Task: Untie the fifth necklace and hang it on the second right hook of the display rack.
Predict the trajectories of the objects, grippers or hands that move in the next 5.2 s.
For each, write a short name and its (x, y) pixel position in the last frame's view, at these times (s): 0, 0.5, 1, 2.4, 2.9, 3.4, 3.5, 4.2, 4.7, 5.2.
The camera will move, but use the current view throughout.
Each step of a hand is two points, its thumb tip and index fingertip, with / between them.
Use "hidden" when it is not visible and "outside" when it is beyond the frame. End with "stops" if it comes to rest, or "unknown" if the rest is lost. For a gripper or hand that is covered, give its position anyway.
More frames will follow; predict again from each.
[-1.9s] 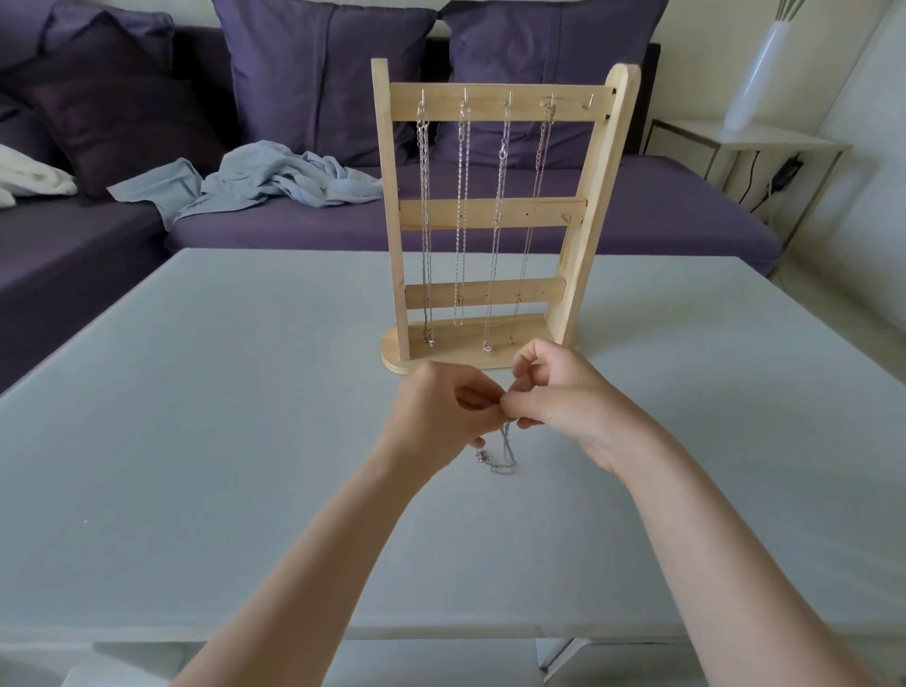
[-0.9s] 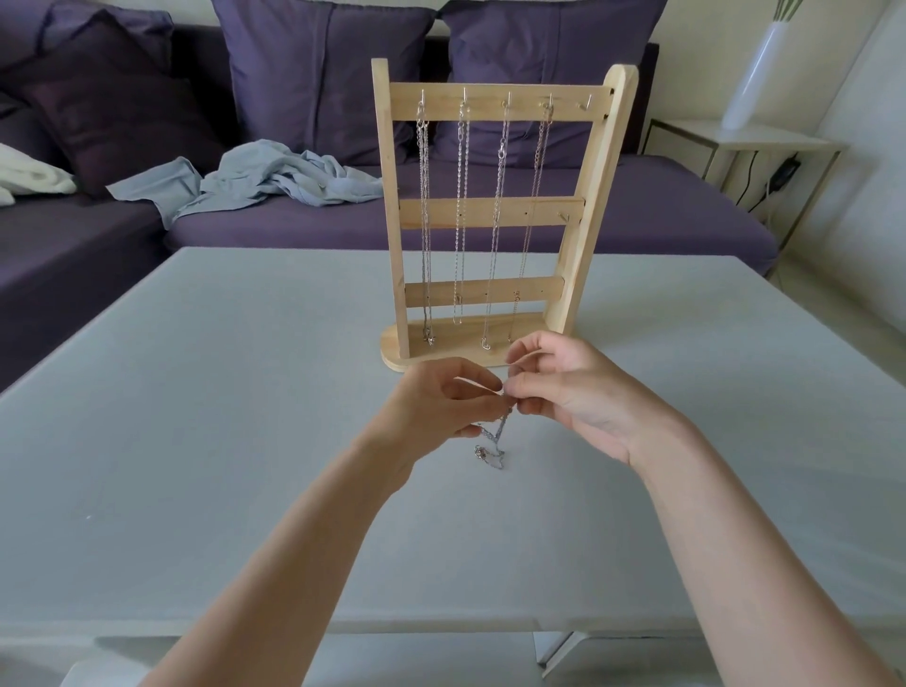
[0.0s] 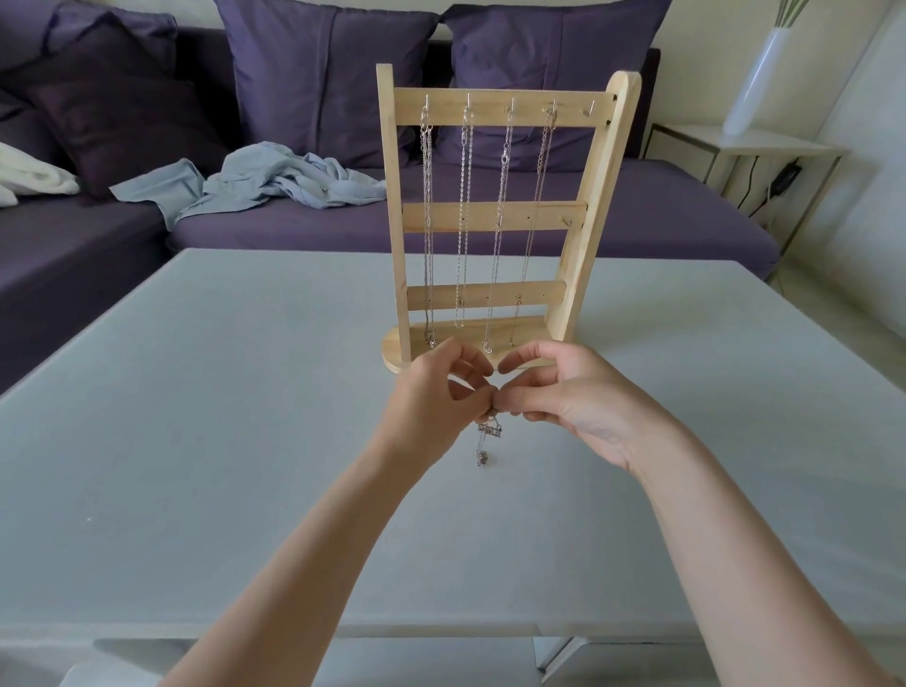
silver pendant necklace: (488, 428) (499, 437) (497, 433) (488, 421) (492, 436) (489, 432) (487, 430) (487, 412) (475, 409) (479, 413)
left hand: (491, 391)/(490, 377) (497, 410)/(503, 377) (505, 413)/(509, 372) (491, 392)/(491, 370) (497, 416)/(493, 391) (490, 406)/(494, 389) (487, 402)/(490, 384) (486, 379)/(486, 369) (461, 367)/(464, 365) (460, 377)/(465, 365)
right hand: (489, 405)/(496, 370) (495, 418)/(499, 374) (506, 415)/(505, 381) (488, 387)/(492, 391) (501, 411)/(509, 421) (489, 396)/(496, 410) (479, 399)/(492, 414) (481, 378)/(498, 396) (483, 380)/(483, 386) (482, 410)/(485, 389)

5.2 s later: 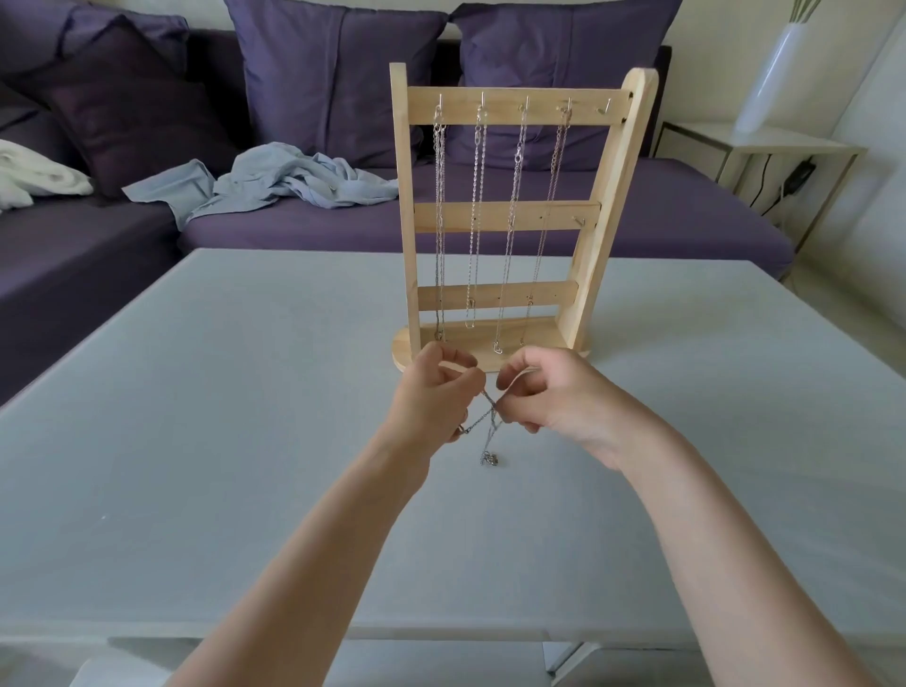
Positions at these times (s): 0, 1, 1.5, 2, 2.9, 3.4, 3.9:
silver pendant necklace: (491, 415) (507, 426) (502, 405) (482, 381) (505, 393) (504, 390) (503, 398)
left hand: (472, 379)/(477, 367) (518, 399)/(514, 414) (490, 386)/(493, 398) (456, 370)/(452, 362) (470, 390)/(479, 394) (466, 385)/(467, 382) (465, 382)/(464, 368)
right hand: (494, 412)/(497, 391) (507, 389)/(514, 411) (521, 358)/(532, 370) (535, 335)/(544, 339) (550, 335)/(542, 325) (549, 345)/(539, 329) (527, 372)/(512, 365)

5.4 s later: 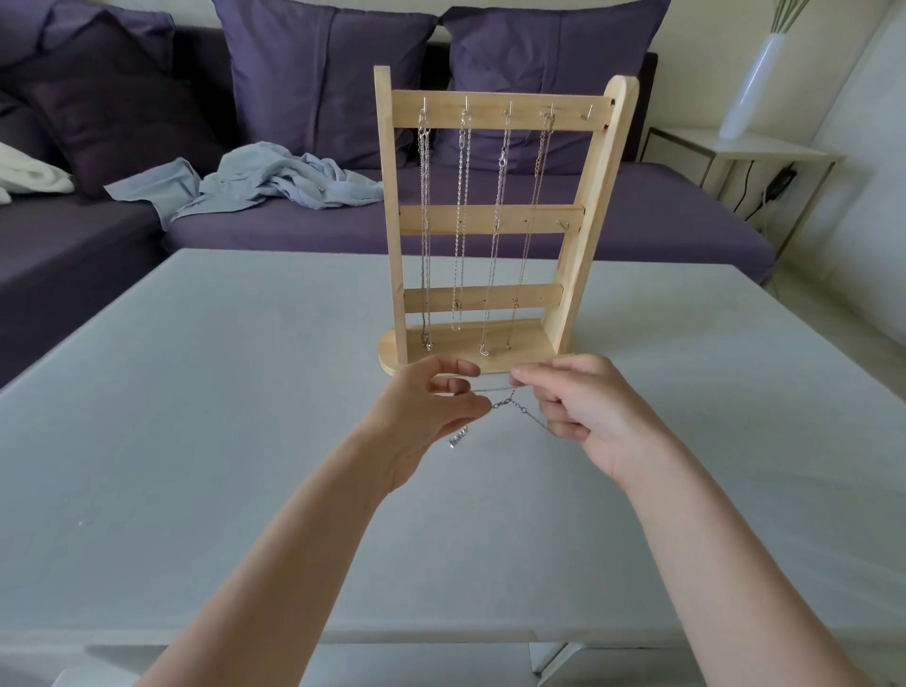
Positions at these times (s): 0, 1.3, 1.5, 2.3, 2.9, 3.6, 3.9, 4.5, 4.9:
silver pendant necklace: (501, 404) (509, 387) (498, 393) (520, 394) (512, 397) (488, 431) (485, 441) (480, 429) (489, 430)
left hand: (488, 407)/(482, 375) (492, 355)/(499, 371) (484, 351)/(491, 367) (510, 386)/(531, 421) (474, 393)/(482, 403) (498, 394)/(500, 396) (502, 409)/(500, 402) (490, 388)/(479, 381) (492, 392)/(491, 378)
right hand: (510, 375)/(512, 384) (518, 367)/(508, 376) (516, 370)/(502, 375) (544, 317)/(531, 336) (570, 352)/(564, 372) (497, 388)/(495, 390) (503, 406)/(500, 410) (475, 402)/(475, 401) (494, 411)/(491, 408)

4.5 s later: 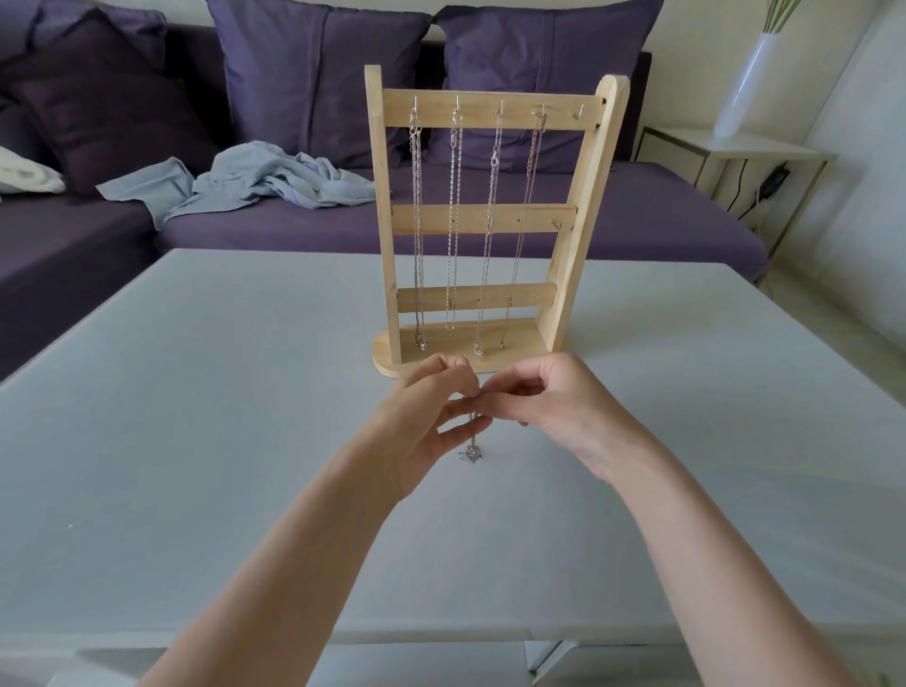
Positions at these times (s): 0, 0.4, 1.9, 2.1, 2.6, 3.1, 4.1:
silver pendant necklace: (473, 429) (482, 430) (495, 422) (483, 430) (481, 440) (476, 439) (471, 430)
left hand: (483, 388)/(471, 381) (485, 392)/(483, 378) (490, 369)/(484, 352) (493, 382)/(488, 357) (485, 400)/(483, 369) (491, 395)/(469, 373) (480, 384)/(483, 386)
right hand: (468, 402)/(468, 401) (487, 411)/(484, 408) (497, 381)/(505, 395) (495, 387)/(501, 398) (484, 398)/(490, 401) (477, 399)/(482, 401) (482, 389)/(490, 406)

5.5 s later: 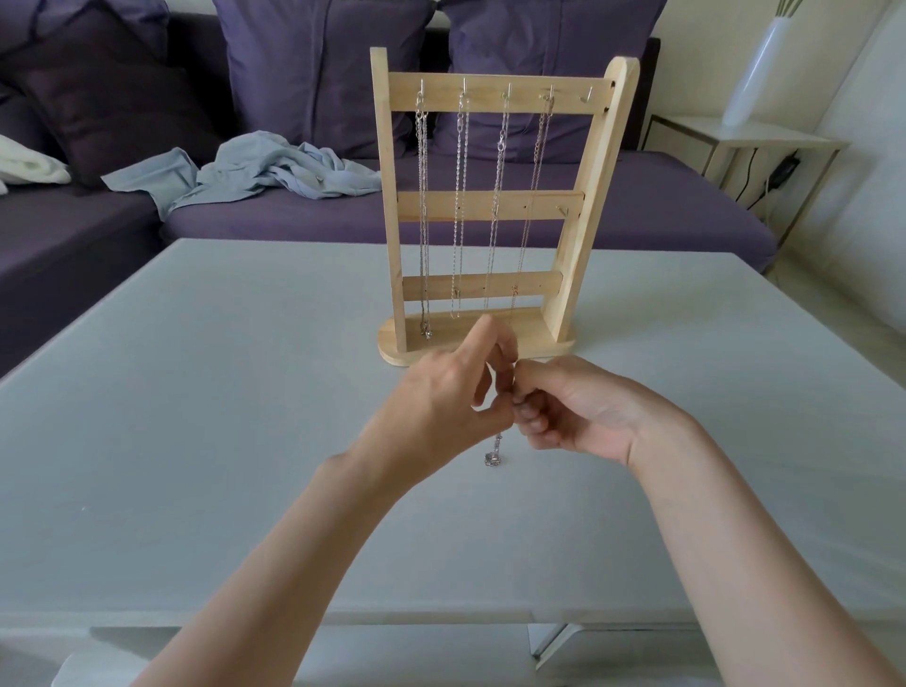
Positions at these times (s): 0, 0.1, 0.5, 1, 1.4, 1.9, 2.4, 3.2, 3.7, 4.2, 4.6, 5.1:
silver pendant necklace: (497, 438) (494, 440) (486, 404) (491, 420) (490, 412) (482, 358) (468, 379) (461, 401) (464, 435) (462, 428) (447, 405) (436, 412)
left hand: (510, 394)/(511, 359) (507, 391)/(504, 353) (489, 351)/(466, 326) (497, 376)/(490, 348) (470, 373)/(487, 384) (447, 339)/(450, 340) (460, 341)/(445, 342) (422, 293)/(456, 349) (441, 301)/(485, 356) (400, 308)/(432, 343) (355, 306)/(371, 335) (412, 318)/(459, 310)
right hand: (508, 398)/(521, 394) (514, 395)/(534, 393) (495, 363)/(488, 364) (496, 382)/(501, 390) (512, 363)/(519, 365) (549, 319)/(560, 313) (507, 325)/(516, 319) (476, 426)/(487, 369) (477, 421)/(458, 403) (512, 377)/(506, 392) (530, 367)/(522, 388) (541, 392)/(515, 395)

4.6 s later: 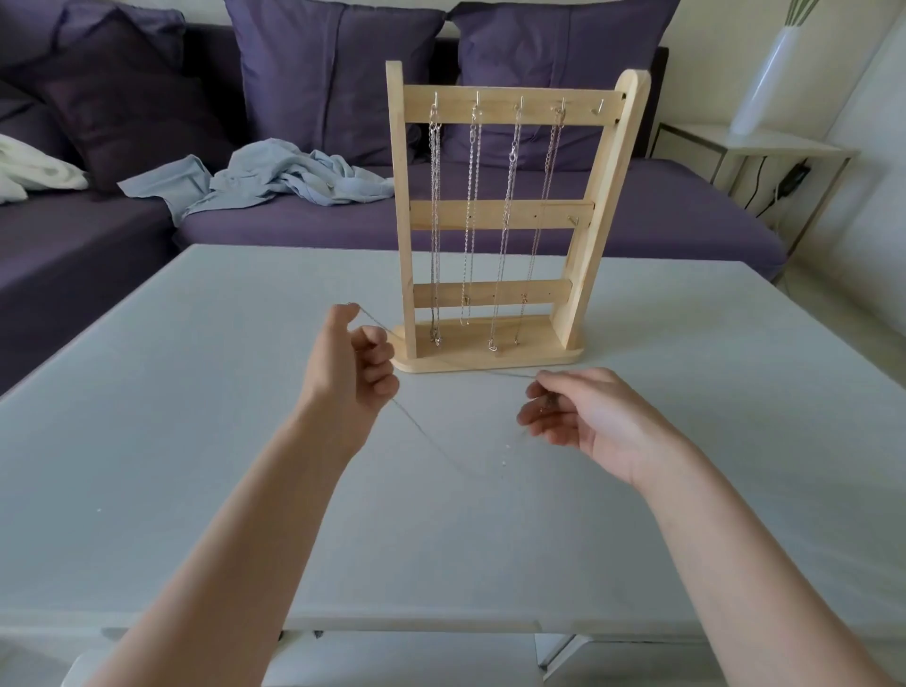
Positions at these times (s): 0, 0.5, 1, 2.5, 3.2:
silver pendant necklace: (456, 411) (444, 418) (479, 406) (595, 155) (555, 247)
left hand: (365, 312)/(381, 342) (422, 325)/(468, 317) (458, 310)/(501, 312) (557, 151)/(584, 161) (551, 238)/(568, 248)
right hand: (538, 374)/(530, 395) (549, 399)/(523, 401) (472, 346)/(453, 374) (608, 82)/(603, 79) (573, 247)/(569, 238)

